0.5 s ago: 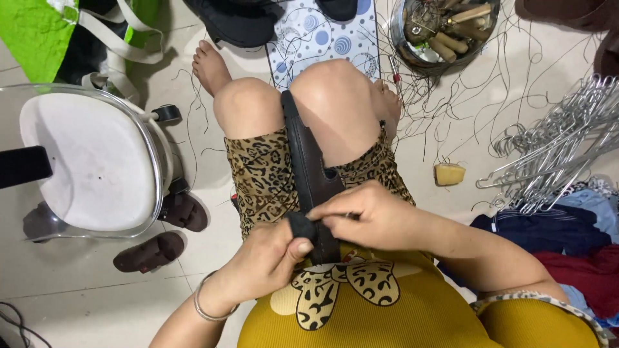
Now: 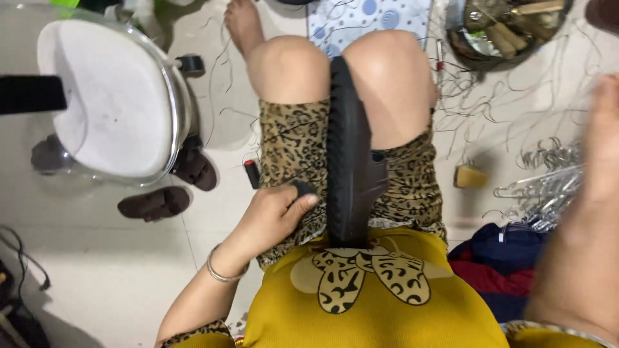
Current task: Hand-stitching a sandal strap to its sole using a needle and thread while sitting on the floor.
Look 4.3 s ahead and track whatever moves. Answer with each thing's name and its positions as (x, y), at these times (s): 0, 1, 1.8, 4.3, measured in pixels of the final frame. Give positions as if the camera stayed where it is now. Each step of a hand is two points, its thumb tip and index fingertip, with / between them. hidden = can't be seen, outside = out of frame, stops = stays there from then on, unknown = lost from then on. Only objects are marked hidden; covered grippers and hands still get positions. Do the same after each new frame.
wooden-handled stitching awl: hidden (483, 151) (407, 190) (378, 177)
left hand: (315, 200)/(288, 213) (203, 90)/(192, 99) (351, 210)/(337, 130) (193, 140)/(181, 135)
right hand: (605, 83)/(592, 86) (470, 138)/(491, 90) (419, 206)/(381, 177) (382, 180)/(385, 170)

